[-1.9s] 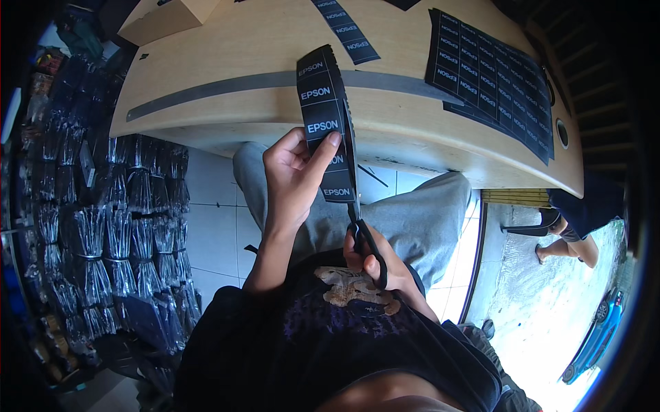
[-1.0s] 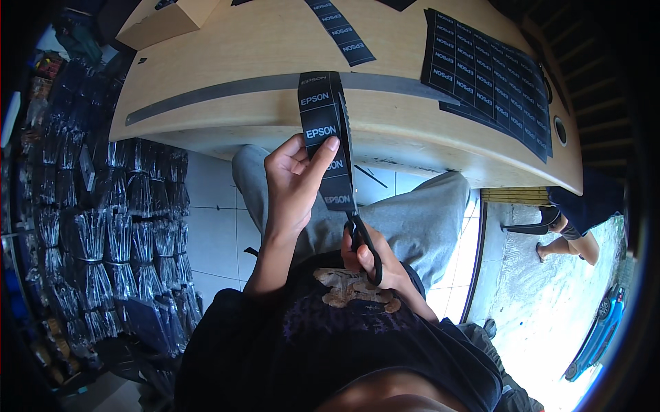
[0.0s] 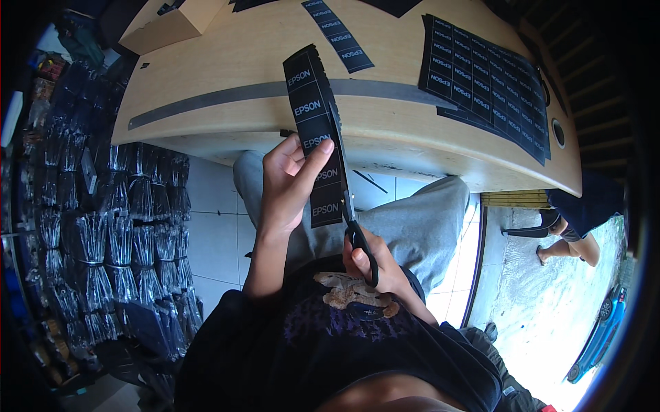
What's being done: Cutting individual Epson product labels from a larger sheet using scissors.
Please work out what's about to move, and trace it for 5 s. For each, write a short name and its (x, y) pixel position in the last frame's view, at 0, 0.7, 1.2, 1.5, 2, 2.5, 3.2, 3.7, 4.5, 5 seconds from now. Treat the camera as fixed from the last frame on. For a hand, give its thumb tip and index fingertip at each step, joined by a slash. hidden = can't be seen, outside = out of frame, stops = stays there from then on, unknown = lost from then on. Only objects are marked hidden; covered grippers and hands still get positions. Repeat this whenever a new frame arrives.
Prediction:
large black scissors: (346, 198) (354, 201) (354, 202) (353, 201) (343, 194) (353, 195) (353, 195) (352, 194) (357, 192) (365, 190)
black Epson label strip: (316, 138) (327, 144) (328, 144) (326, 143) (310, 144) (328, 165) (331, 154) (331, 158) (336, 168) (348, 181)
left hand: (331, 143)/(330, 142) (333, 145)/(333, 140) (336, 148)/(336, 144) (335, 145)/(336, 146) (321, 126)/(319, 116) (337, 147)/(338, 136) (344, 148)/(344, 137) (342, 147)/(342, 141) (341, 131)/(340, 128) (356, 152)/(356, 145)
right hand: (354, 252)/(351, 254) (366, 265)/(349, 245) (357, 253)/(349, 244) (354, 248)/(348, 246) (352, 257)/(350, 248) (367, 266)/(352, 242) (366, 262)/(349, 245) (355, 253)/(348, 244) (369, 267)/(350, 246) (377, 265)/(354, 235)

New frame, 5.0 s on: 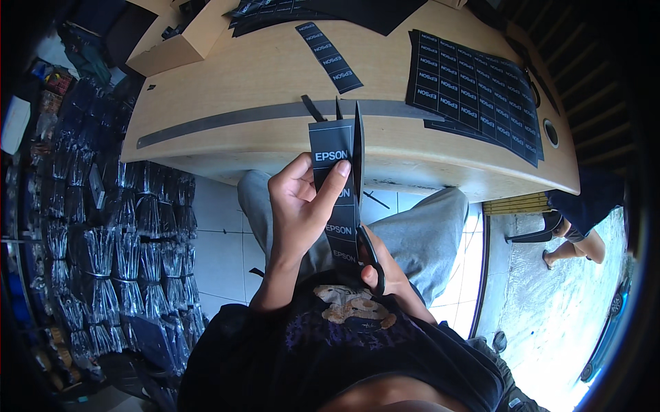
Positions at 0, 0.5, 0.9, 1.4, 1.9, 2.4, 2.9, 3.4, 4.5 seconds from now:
large black scissors: (358, 204) (356, 204) (353, 201) (353, 199) (381, 188) (384, 192) (396, 217) (401, 241) (391, 245)
black Epson label strip: (339, 196) (338, 196) (338, 195) (337, 194) (332, 177) (332, 168) (327, 177) (320, 194) (318, 249)
left hand: (346, 168)/(345, 162) (342, 164)/(341, 165) (341, 165)/(339, 166) (342, 163)/(340, 164) (339, 164)/(331, 148) (343, 170)/(340, 151) (334, 185)/(332, 155) (331, 203)/(328, 159) (338, 256)/(354, 201)
right hand: (370, 273)/(350, 247) (359, 267)/(342, 241) (354, 263)/(338, 239) (351, 256)/(336, 240) (388, 241)/(367, 245) (397, 251)/(367, 241) (406, 277)/(394, 258) (432, 294)/(423, 275) (444, 293)/(427, 274)

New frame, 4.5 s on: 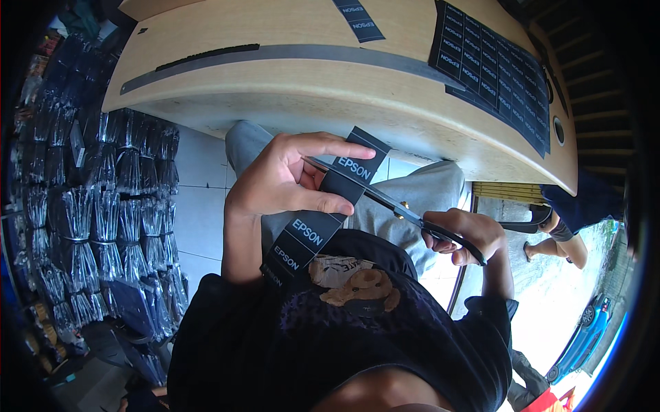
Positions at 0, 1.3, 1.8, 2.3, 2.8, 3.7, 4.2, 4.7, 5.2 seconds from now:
large black scissors: (399, 209) (395, 209) (392, 212) (399, 201) (408, 157) (447, 88) (435, 92) (412, 183) (408, 210)
black Epson label strip: (325, 206) (324, 205) (323, 212) (287, 65) (256, 62) (369, 136) (361, 138) (335, 150) (326, 187)
single black Epson label: hidden hidden (359, 153) outside (245, 13) (252, 5) stops
left hand: (346, 216)/(370, 155) (346, 213)/(369, 154) (345, 212)/(368, 146) (285, 27)/(280, 4) (256, 26)/(223, 7) (383, 141)/(348, 66) (364, 145)/(367, 122) (346, 152)/(340, 97) (330, 199)/(347, 136)
right hand: (455, 266)/(431, 245) (441, 256)/(434, 252) (434, 257)/(432, 251) (433, 247)/(429, 249) (439, 229)/(411, 224) (371, 148)/(397, 136) (395, 167)/(397, 156) (431, 253)/(419, 227) (457, 271)/(429, 250)

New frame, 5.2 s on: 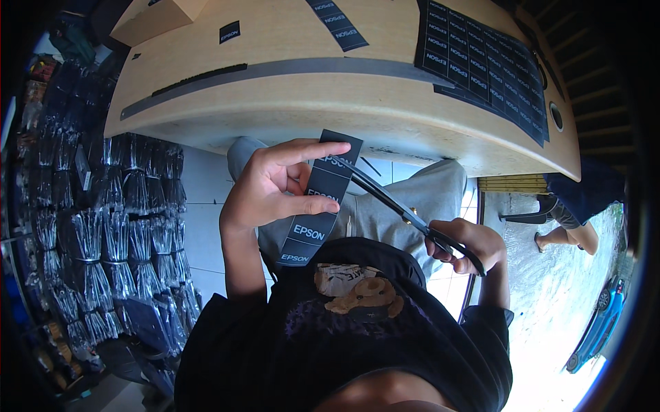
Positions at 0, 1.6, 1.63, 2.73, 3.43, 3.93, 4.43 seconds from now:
large black scissors: (407, 215) (396, 221) (396, 221) (393, 222) (394, 215) (426, 127) (422, 106)
black Epson label strip: (322, 199) (328, 213) (328, 213) (321, 215) (241, 61) (357, 158) (360, 168)
single black Epson label: hidden hidden hidden (348, 168) (224, 33) stops
left hand: (327, 210)/(339, 147) (335, 231)/(357, 170) (335, 230)/(358, 170) (332, 227)/(353, 162) (238, 40)/(217, 17) (364, 146)/(333, 102) (369, 163)/(342, 123)
right hand: (459, 273)/(432, 253) (451, 273)/(434, 254) (451, 273)/(434, 254) (437, 266)/(435, 258) (425, 264)/(424, 253) (397, 207)/(398, 181) (370, 181)/(393, 166)

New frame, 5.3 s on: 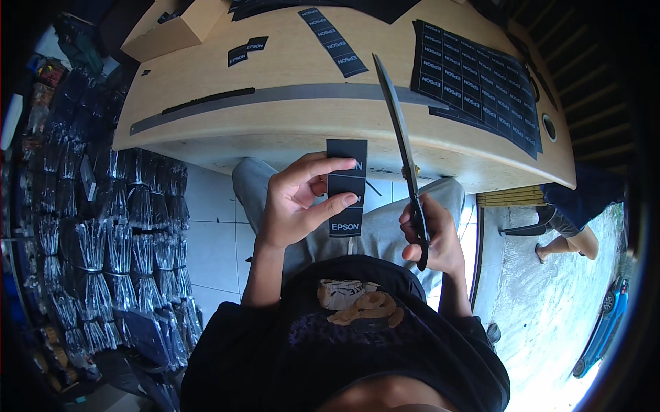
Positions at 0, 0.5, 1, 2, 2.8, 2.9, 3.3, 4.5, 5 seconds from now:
large black scissors: (408, 170) (416, 211) (411, 231) (398, 234) (395, 235) (396, 236) (394, 237) (400, 225) (399, 215)
black Epson label strip: (346, 188) (312, 189) (322, 203) (338, 231) (336, 232) (336, 232) (334, 233) (268, 90) (247, 67)
left hand: (351, 203)/(351, 163) (318, 198)/(315, 145) (323, 219)/(333, 165) (339, 251)/(361, 197) (339, 247)/(359, 188) (339, 248)/(359, 187) (337, 249)/(358, 190) (271, 83)/(265, 59) (248, 66)/(227, 39)
right hand: (406, 261)/(407, 221) (450, 280)/(427, 241) (458, 282)/(433, 261) (453, 284)/(427, 263) (451, 282)/(429, 265) (451, 282)/(430, 267) (446, 281)/(430, 268) (432, 273)/(431, 261) (428, 265)/(420, 256)

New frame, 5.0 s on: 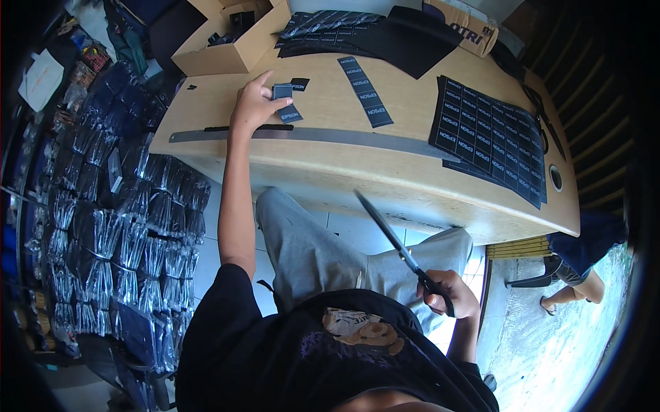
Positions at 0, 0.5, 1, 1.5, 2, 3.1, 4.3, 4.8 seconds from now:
large black scissors: (406, 255) (414, 227) (430, 160) (430, 180) (420, 271) (404, 273) stops
black Epson label strip: (286, 104) (305, 125) (375, 213) (364, 205) (347, 207) (356, 246) stops
left hand: (287, 103)/(271, 74) (308, 119)/(277, 70) (381, 217)/(361, 142) (373, 226)/(374, 195) (351, 234)/(355, 188) (348, 276)/(371, 232) stops
right hand: (427, 302)/(421, 295) (418, 288)/(412, 274) (378, 222)/(396, 210) (407, 252)/(407, 236) (444, 320)/(430, 295) (449, 320)/(429, 302) (443, 318)/(432, 306) (436, 316)/(432, 306)

